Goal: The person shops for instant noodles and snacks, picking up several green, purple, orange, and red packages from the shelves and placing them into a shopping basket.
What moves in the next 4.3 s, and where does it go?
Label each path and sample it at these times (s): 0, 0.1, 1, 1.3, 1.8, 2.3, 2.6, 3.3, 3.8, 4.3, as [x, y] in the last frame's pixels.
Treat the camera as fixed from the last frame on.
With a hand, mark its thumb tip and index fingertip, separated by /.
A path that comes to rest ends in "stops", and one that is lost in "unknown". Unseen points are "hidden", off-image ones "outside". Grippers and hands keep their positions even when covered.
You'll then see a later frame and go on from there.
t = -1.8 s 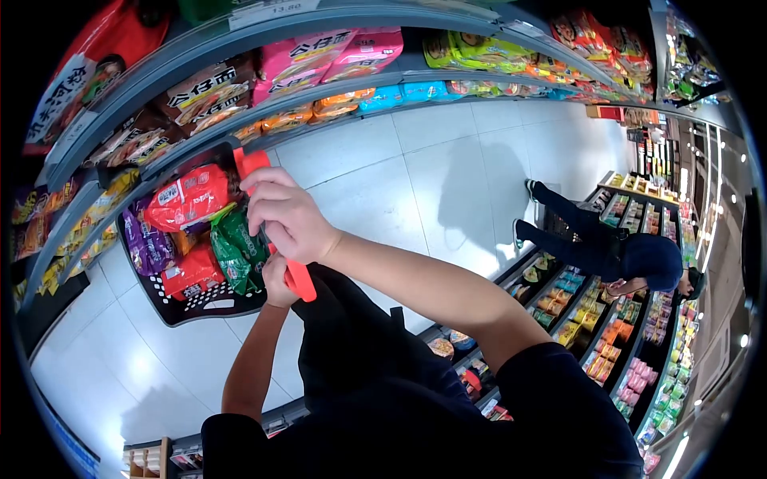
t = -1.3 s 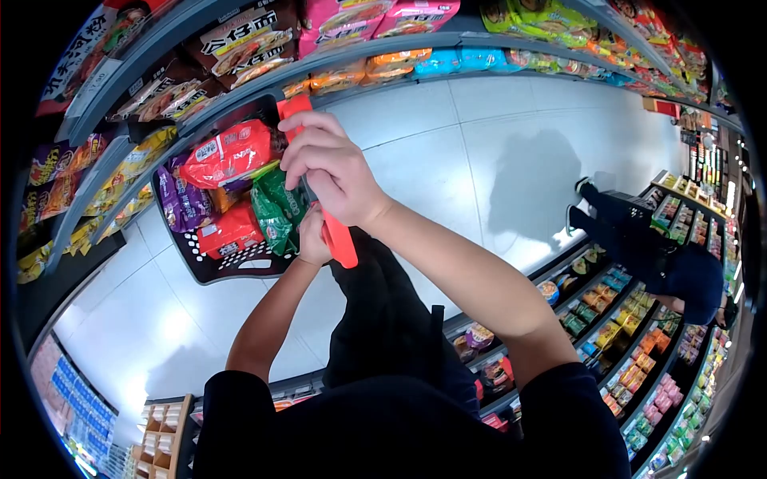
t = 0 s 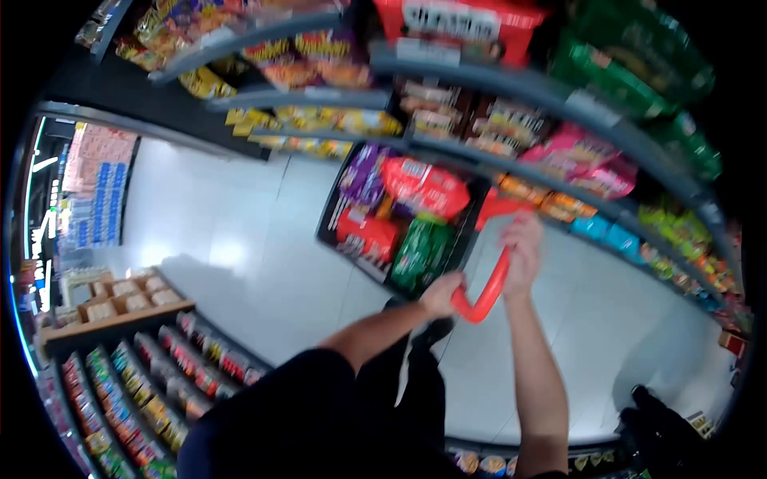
red Indomie noodle multipack: hidden hidden hidden hidden hidden [323, 283] [326, 230] [336, 238] [339, 237] [368, 232]
right hand: [510, 243]/[500, 247] [506, 242]/[499, 245] [509, 238]/[506, 236] [507, 234]/[506, 232] [503, 234]/[500, 231] [402, 268]/[403, 262] [356, 238]/[374, 227] [364, 262]/[367, 239] [360, 243]/[367, 230] [388, 230]/[381, 210]

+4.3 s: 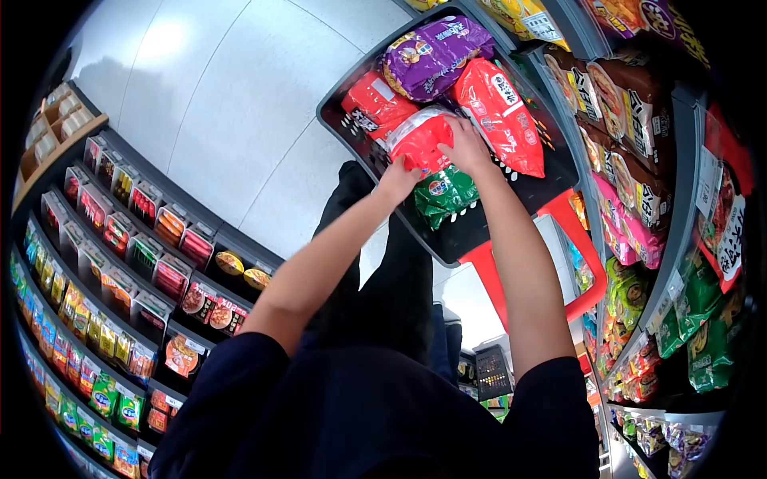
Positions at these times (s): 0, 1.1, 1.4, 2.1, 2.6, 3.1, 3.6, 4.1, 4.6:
black shopping basket with red handle: [448, 129] [450, 126] [440, 109] [405, 49] [454, 50] [419, 30] [404, 72] [394, 84] [397, 83]
red Indomie noodle multipack: [422, 141] [385, 84] stops
purple and pink snail noodle bag: [641, 18] [641, 18] [641, 18] [641, 18] [646, 20] [600, 60] [367, 85] [364, 34] [333, 36]
left hand: [417, 169]/[401, 158] [464, 242]/[470, 231] [537, 320]/[546, 278] [508, 299]/[539, 251] [508, 291]/[540, 245] [492, 279]/[511, 245] [310, 18]/[298, 14] [295, 32]/[294, 25] [255, 92]/[272, 69]
right hand: [443, 146]/[447, 115] [589, 264]/[592, 280] [586, 242]/[593, 259] [589, 110]/[599, 92] [624, 14]/[631, 24] [575, 95]/[584, 90] [338, 89]/[353, 94] [345, 51]/[360, 56] [335, 57]/[360, 55]

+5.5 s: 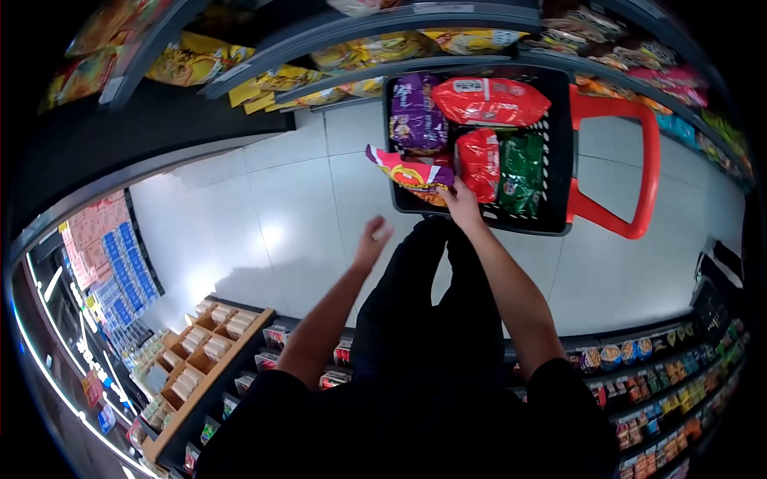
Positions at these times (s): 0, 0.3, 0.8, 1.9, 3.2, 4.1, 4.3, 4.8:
purple and pink snail noodle bag: [415, 175] [465, 175] [440, 155] [424, 176] [426, 195] stops
yellow noodle bag: [198, 60] [198, 60] [198, 60] [198, 60] [177, 72] [490, 124] [509, 129] [495, 132]
left hand: [392, 232]/[379, 216] [441, 191]/[434, 174] [399, 161]/[404, 175] [408, 180]/[399, 168] [339, 238]/[341, 235] [366, 219]/[371, 215] [381, 212]/[384, 208] [376, 235]/[378, 231]
right hand: [439, 187]/[446, 181] [488, 185]/[494, 181] [463, 166]/[478, 167] [450, 194]/[460, 186] [163, 68]/[187, 41] [515, 121]/[518, 120] [528, 122]/[558, 119] [498, 143]/[522, 123]

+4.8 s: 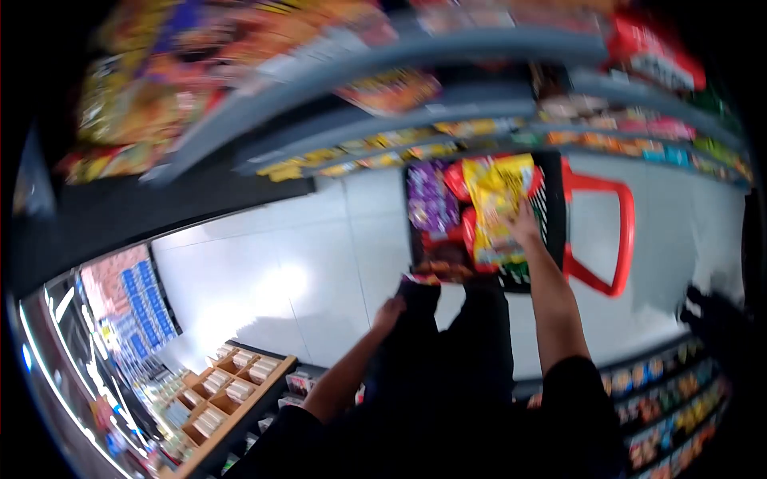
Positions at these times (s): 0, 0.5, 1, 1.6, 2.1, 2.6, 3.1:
yellow noodle bag: [499, 206] [496, 229] stops
blue-purple stinky tofu snail noodle bag: outside outside [242, 68] [482, 266] [508, 286] [483, 289] [435, 286]
left hand: [399, 303]/[401, 299] [369, 301]/[368, 292] [303, 293]/[300, 276] [441, 327]/[434, 279] [467, 352]/[471, 308] [458, 353]/[444, 304] [392, 311]/[446, 304]
right hand: [500, 218]/[522, 196] [264, 50]/outside [216, 150]/[206, 69] [598, 398]/[615, 358] [561, 346]/[561, 320] [559, 325]/[531, 310] outside/[525, 428]

